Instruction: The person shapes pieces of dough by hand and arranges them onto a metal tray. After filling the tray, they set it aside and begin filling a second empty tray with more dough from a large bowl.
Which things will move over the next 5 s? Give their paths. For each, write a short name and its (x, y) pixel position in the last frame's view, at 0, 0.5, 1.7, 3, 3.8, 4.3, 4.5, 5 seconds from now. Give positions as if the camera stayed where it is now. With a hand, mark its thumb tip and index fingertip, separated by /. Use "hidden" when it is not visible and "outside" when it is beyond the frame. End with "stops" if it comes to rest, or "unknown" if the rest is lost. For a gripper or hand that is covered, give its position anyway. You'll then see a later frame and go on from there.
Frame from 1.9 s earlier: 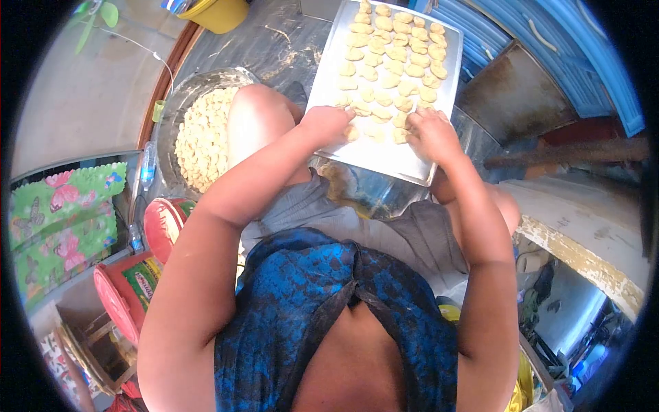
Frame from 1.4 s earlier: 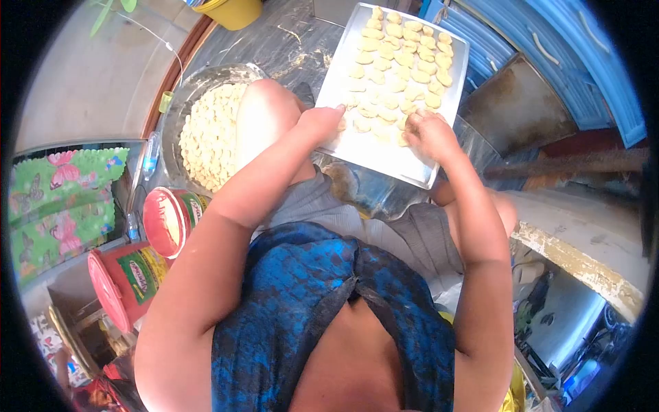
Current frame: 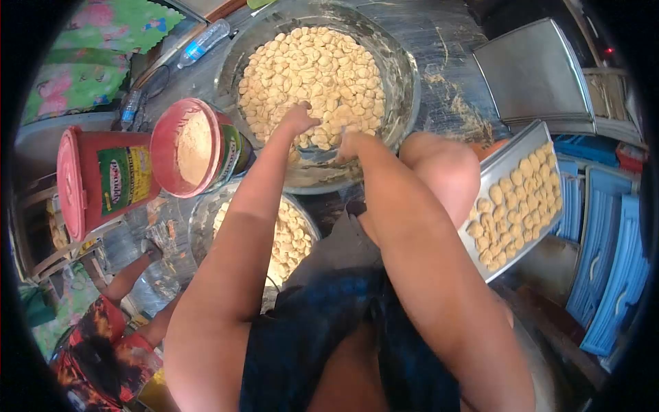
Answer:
small handful of dough pieces: hidden (365, 97) (508, 274) (445, 280) (449, 250) (452, 260) (451, 250) (437, 269)
oval dough piece: hidden hidden hidden (468, 263) (465, 235) stops
oval dough piece: hidden hidden hidden hidden hidden (487, 263) (476, 245) (472, 246)
left hand: (320, 119)/(307, 104) (376, 120)/(379, 100) (494, 288)/(508, 265) (462, 272)/(464, 277) (464, 234)/(469, 243) (468, 245)/(469, 254) (464, 234)/(467, 242) (454, 265)/(453, 269)
right hand: (342, 150)/(343, 135) (365, 95)/(385, 90) (521, 288)/(523, 262) (468, 272)/(471, 265) (472, 252)/(474, 236) (493, 264)/(492, 259) (472, 245)/(475, 243) (461, 265)/(461, 253)

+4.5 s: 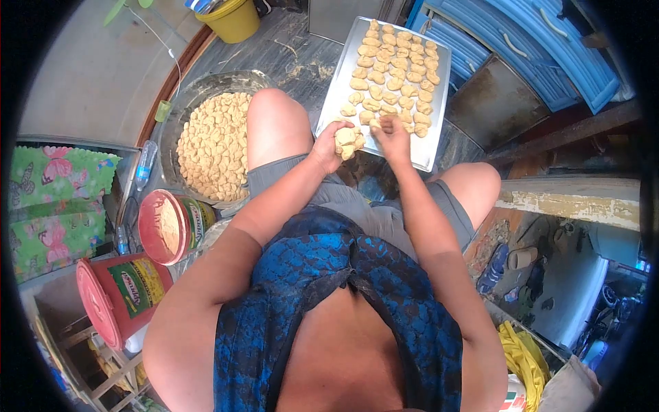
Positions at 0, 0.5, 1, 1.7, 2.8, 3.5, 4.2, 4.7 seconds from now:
small handful of dough pieces: (348, 141) (356, 165) (356, 152) (359, 155) (361, 163) (361, 166) (363, 162) (366, 162)
oval dough piece: hidden (357, 139) (381, 135) stops
left hand: (341, 121)/(353, 125) (364, 149)/(371, 154) (356, 129)/(366, 140) (356, 125)/(371, 142) (369, 137)/(375, 154) (369, 140)/(374, 156) (369, 137)/(377, 154) (372, 135)/(381, 152)
right hand: (373, 128)/(377, 126) (361, 141)/(357, 135) (382, 137)/(386, 132) (398, 142)/(399, 136) (418, 145)/(419, 138) (415, 130)/(420, 119) (433, 365)/(398, 354) (390, 374)/(358, 373)

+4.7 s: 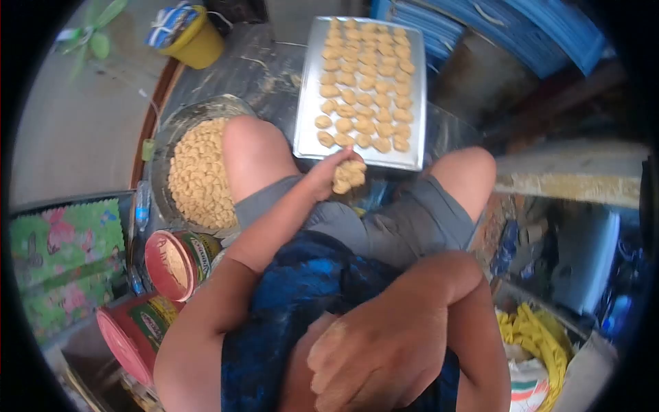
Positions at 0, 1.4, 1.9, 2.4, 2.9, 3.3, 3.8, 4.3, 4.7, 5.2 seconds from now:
rectangular metal baking tray: (304, 15) (304, 15) (304, 15) (304, 15) (304, 15) (304, 15) outside outside outside (249, 17)
left hand: (350, 146)/(362, 162) (213, 116)/(239, 101) (419, 221)/(454, 187) (548, 147)/(549, 167) (405, 87)/(409, 54) (307, 67)/(306, 54) (307, 59)/(303, 44) (310, 53)/(303, 40) (218, 27)/(215, 34) (245, 40)/(258, 20)
right hand: outside (229, 152)/(224, 120) (466, 175)/(436, 159) (473, 215)/(503, 187) (552, 148)/(557, 96) outside outside outside outside (424, 82)/(420, 59)

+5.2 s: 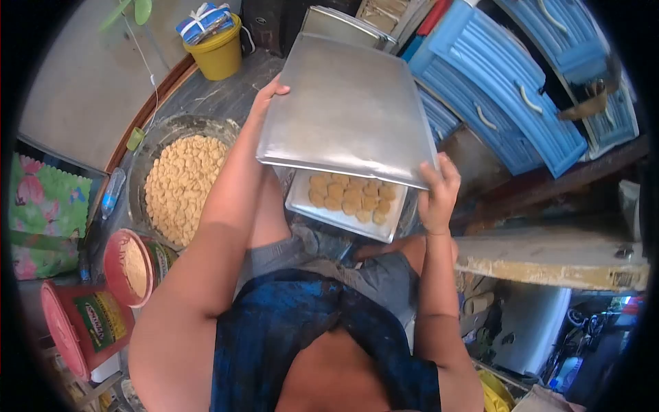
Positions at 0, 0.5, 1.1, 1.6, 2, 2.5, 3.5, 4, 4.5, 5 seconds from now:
rectangular metal baking tray: (348, 111) (360, 154) (359, 160) (359, 160) (359, 160) (355, 159) (364, 127) stops
left hand: (289, 90)/(302, 71) (322, 131)/(329, 116) (314, 142)/(314, 127) (313, 145)/(313, 127) (313, 145)/(314, 125) (361, 137)/(357, 114) (162, 168)/(157, 171) (182, 199)/(165, 202) (182, 202)/(165, 205) (181, 198)/(168, 208)
right hand: (423, 181)/(428, 165) (410, 207)/(414, 191) (403, 209)/(410, 195) (400, 214)/(407, 200) (399, 216)/(407, 201) (386, 116)/(411, 100) (179, 172)/(185, 155) (205, 190)/(214, 182) (212, 201)/(218, 193) (212, 201)/(221, 197)

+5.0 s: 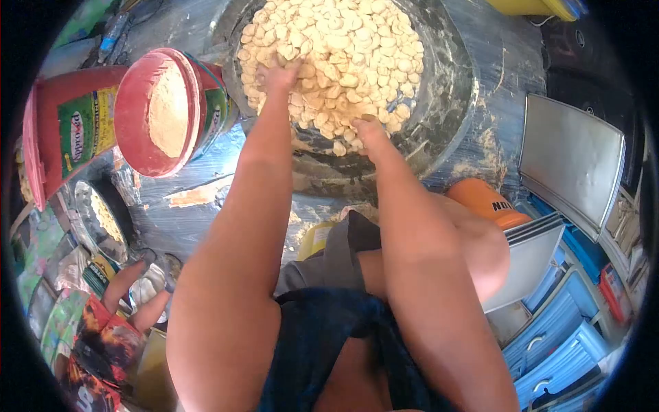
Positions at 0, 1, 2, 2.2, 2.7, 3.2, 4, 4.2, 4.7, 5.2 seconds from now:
large heap of dough pieces: hidden hidden (350, 134) (352, 137) (350, 137) (350, 141) (360, 108) (422, 109) (534, 341) (487, 294)
left hand: (311, 63)/(279, 53) (373, 125)/(368, 105) (320, 111)/(290, 109) (333, 123)/(310, 122) (328, 118)/(311, 125) (337, 114)/(348, 123) (347, 82)/(376, 82) (403, 61)/(435, 57) (555, 331)/(556, 317) (503, 290)/(509, 265)
right hand: (350, 121)/(361, 118) (366, 113)/(373, 120) (389, 107)/(409, 108) (370, 118)/(385, 116) (367, 120)/(386, 119) (351, 149)/(374, 119) (370, 123)/(375, 69) (418, 134)/(449, 50) (521, 338)/(557, 329) (478, 300)/(503, 288)

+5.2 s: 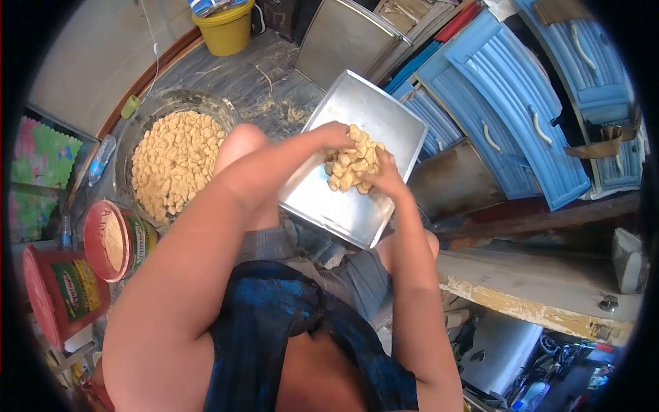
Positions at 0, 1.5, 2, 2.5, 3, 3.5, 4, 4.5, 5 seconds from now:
oval dough piece: hidden (376, 111) (376, 94) stops
oval dough piece: hidden (383, 139) (383, 139) (383, 140) (386, 101) stops
oval dough piece: hidden hidden hidden hidden hidden hidden hidden (359, 133) (400, 122)
left hand: (356, 143)/(345, 132) (341, 131)/(346, 130) (339, 114)/(346, 107) (342, 112)/(350, 108) (346, 118)/(353, 114) (349, 126)/(353, 113) (351, 123)/(354, 113) (346, 122)/(357, 116) (343, 120)/(352, 116)
right hand: (359, 174)/(374, 148) (379, 110)/(383, 107) (378, 98)/(383, 91) (380, 136)/(389, 128) (388, 104)/(392, 100) (402, 123)/(403, 118) (395, 117)/(402, 108) (359, 137)/(359, 133) (397, 123)/(408, 114)

